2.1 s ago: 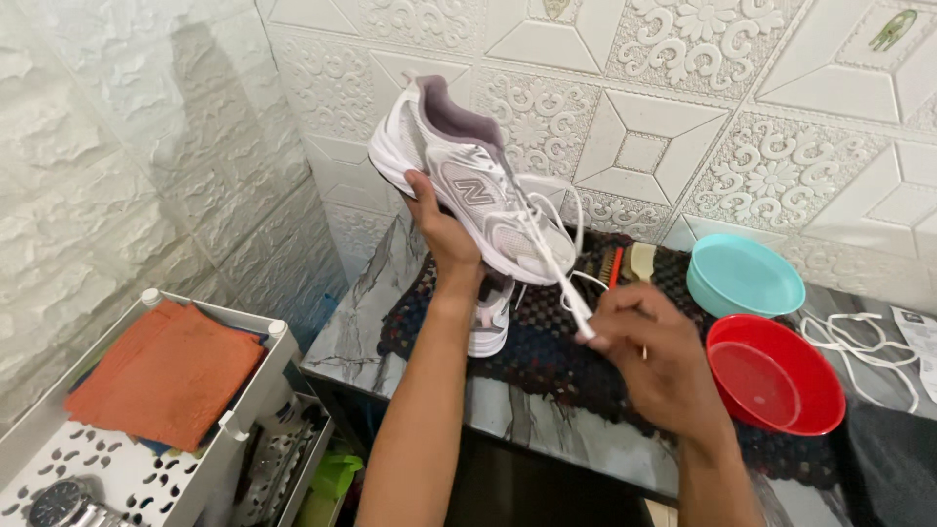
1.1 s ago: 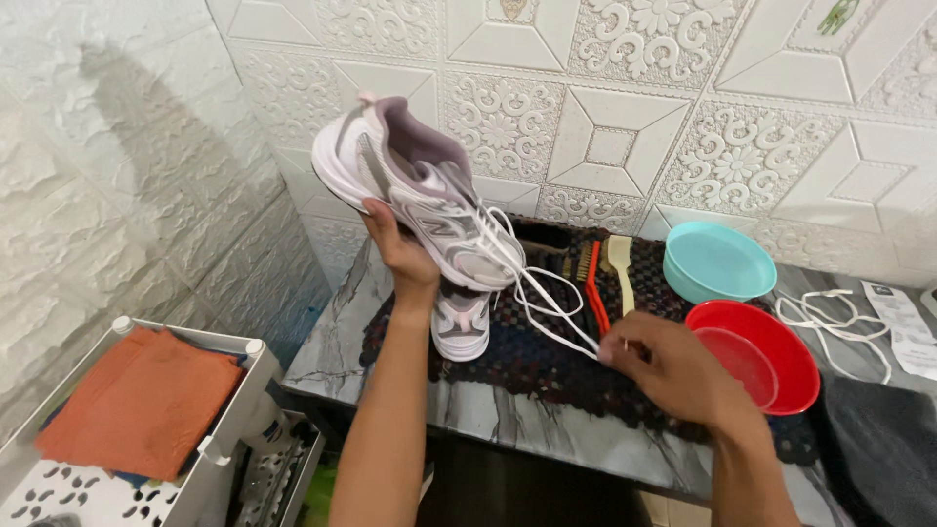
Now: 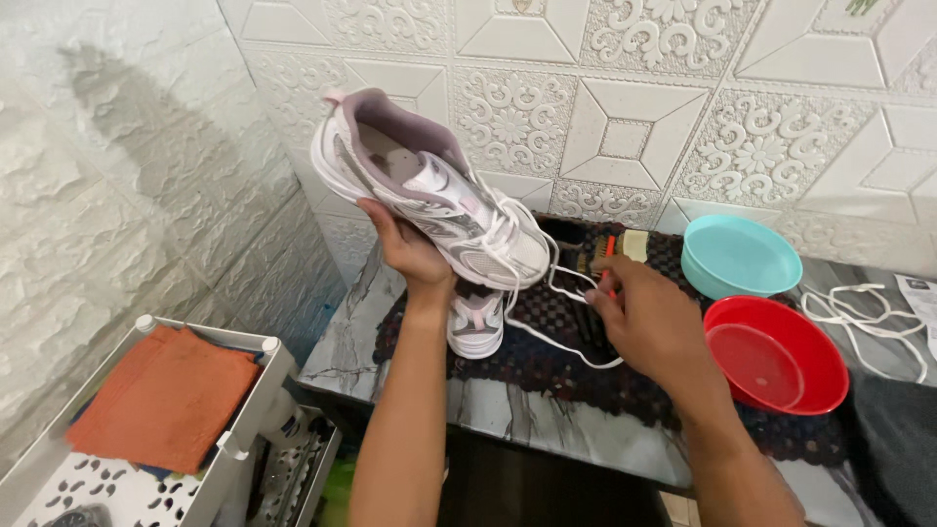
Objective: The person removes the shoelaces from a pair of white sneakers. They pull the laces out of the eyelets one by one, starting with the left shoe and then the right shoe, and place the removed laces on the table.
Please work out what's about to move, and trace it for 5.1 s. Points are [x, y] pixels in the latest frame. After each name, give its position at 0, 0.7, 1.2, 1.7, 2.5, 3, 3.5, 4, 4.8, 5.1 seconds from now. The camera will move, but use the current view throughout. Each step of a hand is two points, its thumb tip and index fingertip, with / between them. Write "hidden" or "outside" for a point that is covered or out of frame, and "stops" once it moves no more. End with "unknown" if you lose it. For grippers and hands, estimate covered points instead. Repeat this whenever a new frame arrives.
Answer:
white and lilac sneaker: [429, 195] [489, 205] [499, 214] [539, 221] [508, 211] [528, 219] [524, 215] [525, 225] [513, 215] [499, 209]
white shoelace: [545, 278] [520, 292] [535, 289] [534, 305] [537, 285] [576, 283] [566, 319] [561, 310] [543, 321] [543, 303]
left hand: [372, 205]/[369, 165] [432, 178]/[465, 158] [461, 174]/[491, 161] [497, 176]/[500, 164] [463, 177]/[478, 154] [472, 192]/[470, 172] [477, 178]/[475, 156] [473, 192]/[476, 167] [475, 185]/[467, 149] [451, 177]/[441, 147]
right hand: [597, 300]/[600, 291] [546, 267]/[539, 272] [618, 354]/[636, 384] [558, 282]/[552, 268] [536, 282]/[534, 260] [607, 236]/[615, 242] [553, 279]/[553, 267] [575, 283]/[553, 284] [560, 275]/[549, 278] [550, 328]/[571, 330]

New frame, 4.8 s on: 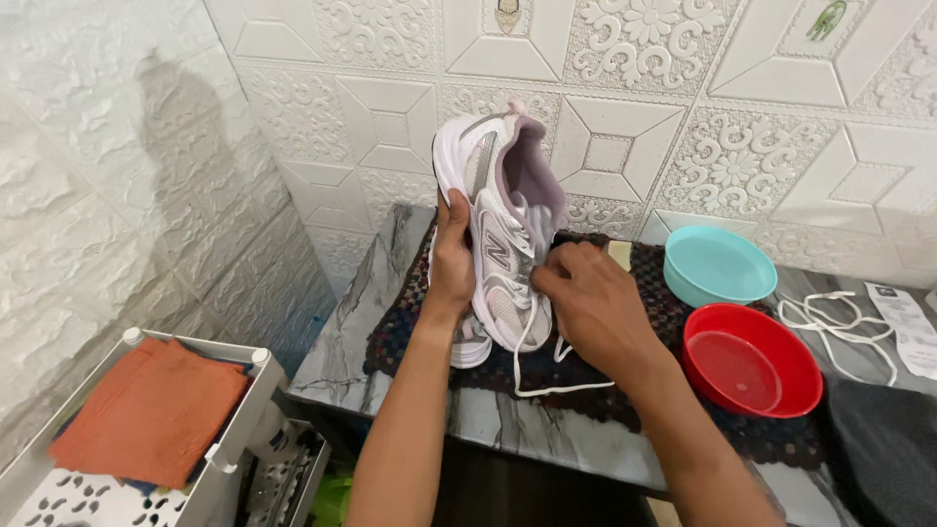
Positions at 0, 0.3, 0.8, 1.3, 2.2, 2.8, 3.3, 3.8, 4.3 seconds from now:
white and lilac sneaker: [501, 227] [487, 221] [445, 190] [476, 205] [471, 210] [513, 226] [503, 218] [471, 195] [480, 188]
white shoelace: [530, 329] [530, 312] [544, 310] [529, 309] [532, 330] [561, 355] [561, 341] [551, 307] [536, 296]
left hand: [464, 198]/[456, 164] [441, 190]/[431, 161] [390, 178]/[386, 145] [422, 202]/[394, 163] [415, 198]/[438, 160] [467, 201]/[456, 169] [460, 180]/[457, 166] [419, 166]/[420, 144] [431, 165]/[429, 144]
right hand: [546, 285]/[536, 287] [537, 336]/[557, 337] [604, 402]/[603, 442] [533, 266]/[537, 274] [552, 282]/[543, 268] [549, 316]/[547, 302] [553, 321]/[559, 321] [615, 379]/[619, 348] [547, 323]/[551, 341]

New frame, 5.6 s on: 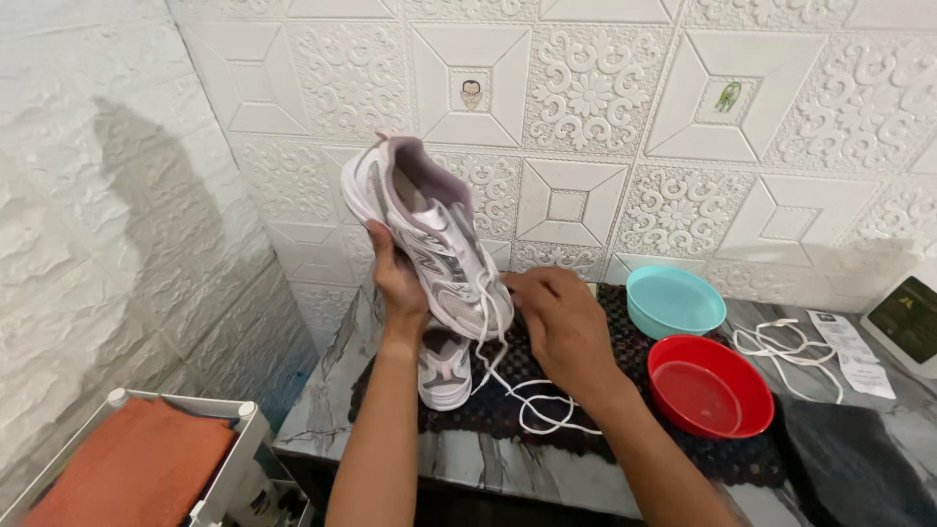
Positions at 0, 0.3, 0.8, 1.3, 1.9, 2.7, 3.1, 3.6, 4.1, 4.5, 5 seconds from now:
white and lilac sneaker: [427, 237] [452, 250] [454, 260] [383, 255] [425, 257] [380, 242] [350, 241] [405, 246] [361, 239] [327, 286] [354, 339]
white shoelace: [515, 381] [521, 378] [524, 384] [503, 335] [522, 361] [492, 351] [552, 351] [519, 361] [555, 381] [540, 361] [536, 361]
left hand: [372, 231]/[389, 197] [394, 237]/[425, 209] [397, 245]/[429, 221] [326, 246]/[358, 218] [371, 242]/[394, 213] [327, 237]/[349, 204] [290, 247]/[311, 211] [354, 235]/[364, 206] [321, 255]/[326, 216] [362, 317]/[276, 309] [387, 374]/[308, 362]
right hand: [519, 302]/[508, 287] [517, 308]/[515, 308] [520, 308]/[504, 310] [616, 388]/[613, 393] [530, 322]/[520, 320] [517, 367]/[493, 274] [564, 284]/[566, 285] [482, 311]/[481, 300] [558, 344]/[555, 334] [549, 378]/[560, 371] [542, 337]/[544, 337]

